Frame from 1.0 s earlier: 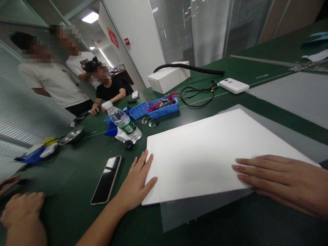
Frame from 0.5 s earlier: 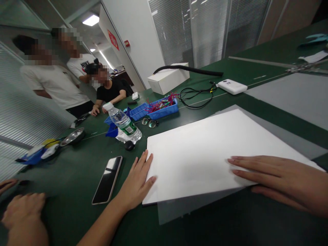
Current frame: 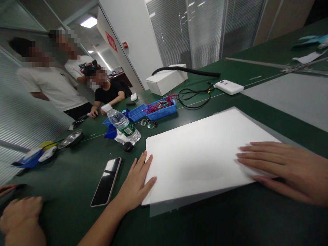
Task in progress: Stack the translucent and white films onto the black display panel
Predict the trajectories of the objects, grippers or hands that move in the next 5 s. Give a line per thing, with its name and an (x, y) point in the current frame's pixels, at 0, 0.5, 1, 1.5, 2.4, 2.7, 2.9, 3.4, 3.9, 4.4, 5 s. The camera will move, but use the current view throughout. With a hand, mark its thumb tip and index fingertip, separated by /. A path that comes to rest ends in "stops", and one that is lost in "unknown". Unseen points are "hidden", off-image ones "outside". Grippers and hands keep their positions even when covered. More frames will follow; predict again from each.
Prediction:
translucent film sheet: (211, 161) (205, 152) hidden hidden hidden hidden hidden hidden hidden hidden hidden
right hand: (259, 178)/(236, 164) (255, 183)/(232, 161) (259, 184)/(233, 170) (258, 182)/(235, 170) (253, 154)/(248, 134) (254, 155)/(247, 134) (254, 155)/(247, 134) stops

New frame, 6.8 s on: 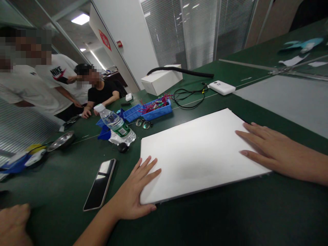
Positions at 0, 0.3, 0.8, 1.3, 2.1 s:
right hand: (245, 154)/(236, 133) (245, 154)/(235, 133) (245, 154)/(236, 133) (245, 153)/(236, 133) (250, 142)/(241, 129)

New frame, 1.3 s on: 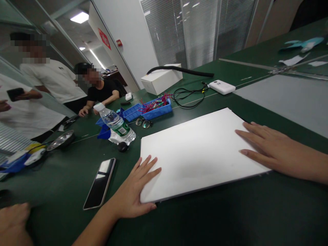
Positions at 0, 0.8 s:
right hand: (244, 152)/(236, 133) (250, 142)/(240, 129)

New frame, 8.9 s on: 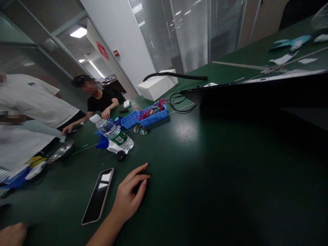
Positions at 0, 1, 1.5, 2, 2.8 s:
left hand: (144, 180)/(150, 177) (142, 184)/(148, 182) (129, 175)/(135, 174) (109, 174)/(123, 174) (147, 186)/(152, 171)

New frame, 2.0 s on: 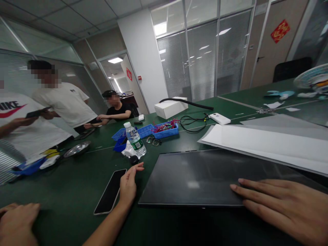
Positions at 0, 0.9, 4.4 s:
translucent film sheet: hidden (255, 145) (206, 187)
left hand: (136, 166)/(143, 170) (160, 185)/(165, 174) (155, 187)/(157, 173)

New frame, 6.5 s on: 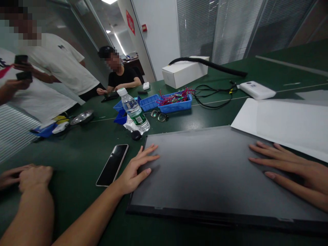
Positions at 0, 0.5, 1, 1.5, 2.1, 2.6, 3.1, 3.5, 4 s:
white film sheet: (287, 126) (287, 126) (287, 126) outside outside outside outside stops
translucent film sheet: hidden hidden hidden hidden hidden (313, 136) (310, 147) (258, 164) (238, 165)

